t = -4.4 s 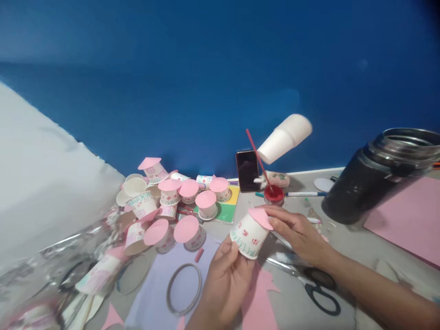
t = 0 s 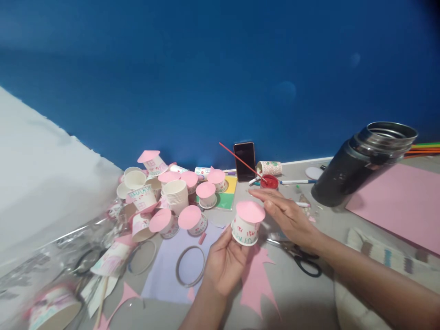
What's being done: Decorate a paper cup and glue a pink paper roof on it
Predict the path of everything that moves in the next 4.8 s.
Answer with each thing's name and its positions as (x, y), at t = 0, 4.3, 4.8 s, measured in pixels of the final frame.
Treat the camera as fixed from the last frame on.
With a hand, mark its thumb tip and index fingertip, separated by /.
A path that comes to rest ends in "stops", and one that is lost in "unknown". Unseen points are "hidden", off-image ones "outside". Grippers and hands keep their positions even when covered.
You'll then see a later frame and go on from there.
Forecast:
decorated paper cup with pink roof: (247, 223) (125, 169) (125, 169)
left hand: (230, 227)/(237, 212) (169, 195)/(176, 196) (162, 189)/(162, 195)
right hand: (263, 204)/(248, 194) (270, 196)/(270, 207) (269, 196)/(273, 209)

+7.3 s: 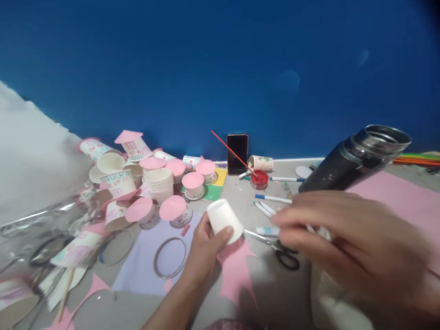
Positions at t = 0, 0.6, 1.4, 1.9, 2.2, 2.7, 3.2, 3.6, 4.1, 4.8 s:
plain white paper cup: (224, 221) (219, 218) (214, 219) (219, 219) (223, 221) (223, 222) (224, 224) (224, 223) (226, 226) (218, 223)
white marker with lavender end: (269, 208) (269, 208) (272, 208) (261, 232) (268, 231) (264, 240) (262, 241) (261, 249) (262, 240) (273, 217)
left hand: (232, 225)/(225, 211) (216, 215)/(217, 207) (211, 214)/(217, 204) (207, 210)/(222, 211) (210, 211)/(225, 211) (212, 213)/(223, 212) (214, 217)/(223, 216) (213, 215)/(223, 211) (215, 219)/(225, 213) (212, 216)/(216, 208)
right hand: (280, 230)/(270, 233) (272, 217)/(277, 217) (279, 213)/(282, 216) (277, 298)/(245, 218) (255, 238)/(246, 235) (254, 241)/(245, 243) (250, 243)/(241, 248) (247, 252)/(239, 255) (251, 242)/(242, 246) (277, 224)/(267, 219)

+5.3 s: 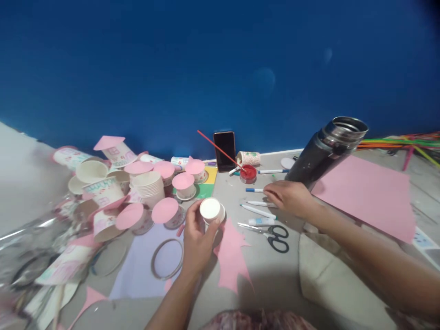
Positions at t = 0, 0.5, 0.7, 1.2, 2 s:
left hand: (216, 218)/(203, 203) (214, 236)/(204, 213) (192, 254)/(194, 250) (219, 254)/(227, 254) (213, 249)/(221, 250)

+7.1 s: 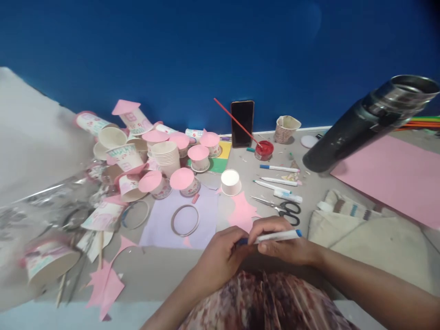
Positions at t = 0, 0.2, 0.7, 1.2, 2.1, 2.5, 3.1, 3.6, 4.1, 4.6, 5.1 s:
white marker with blue end: (274, 237) (273, 233) (269, 230) (266, 221) (257, 200) (257, 205) (269, 180) (275, 169) stops
blue marker cap: (242, 242) (243, 237) (241, 233) (240, 228) (233, 211) (234, 214) (236, 220) (235, 256) hidden hidden hidden
left hand: (250, 245)/(247, 255) (248, 239)/(246, 251) (247, 234)/(245, 246) (245, 229)/(242, 240) (234, 215)/(239, 221) (233, 216)/(232, 229) (238, 220)/(238, 220) (235, 191)/(221, 169) (232, 186)/(224, 173) (216, 181)/(232, 179) (232, 191)/(224, 174)
right hand: (258, 250)/(251, 249) (260, 239)/(250, 243) (259, 225)/(259, 246) (257, 222)/(251, 239) (245, 199)/(239, 214) (246, 201)/(244, 214) (267, 173)/(263, 181) (269, 167)/(265, 168) (270, 164)/(266, 169) (272, 164)/(271, 170) (268, 165)/(263, 169)

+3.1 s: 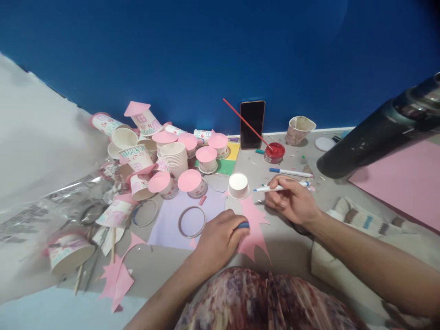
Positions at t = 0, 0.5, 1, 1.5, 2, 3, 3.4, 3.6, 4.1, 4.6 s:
plain white paper cup: (239, 185) (238, 186) (238, 187) (234, 193) (237, 190) (241, 186) stops
white marker with blue end: (280, 186) (287, 175) (284, 174) (288, 173) (285, 174) (285, 176) (280, 185) (274, 197) (267, 206) (258, 206)
blue marker cap: (243, 225) (242, 264) hidden hidden hidden (234, 277) (242, 262) (228, 228) (238, 222) (235, 214)
left hand: (246, 226)/(246, 226) (243, 195)/(229, 172) (240, 191)/(232, 176) (224, 185)/(240, 182) (240, 195)/(232, 178) (240, 277)/(239, 288) (239, 259)/(240, 263) (226, 233)/(229, 227) (238, 223)/(241, 223) (234, 215)/(240, 213)
right hand: (278, 179)/(274, 187) (280, 172)/(276, 173) (282, 169)/(277, 174) (284, 170)/(282, 175) (279, 170)/(274, 173) (281, 171)/(275, 176) (277, 180)/(273, 184) (269, 193)/(268, 196) (263, 205)/(261, 207) (256, 206)/(251, 202)

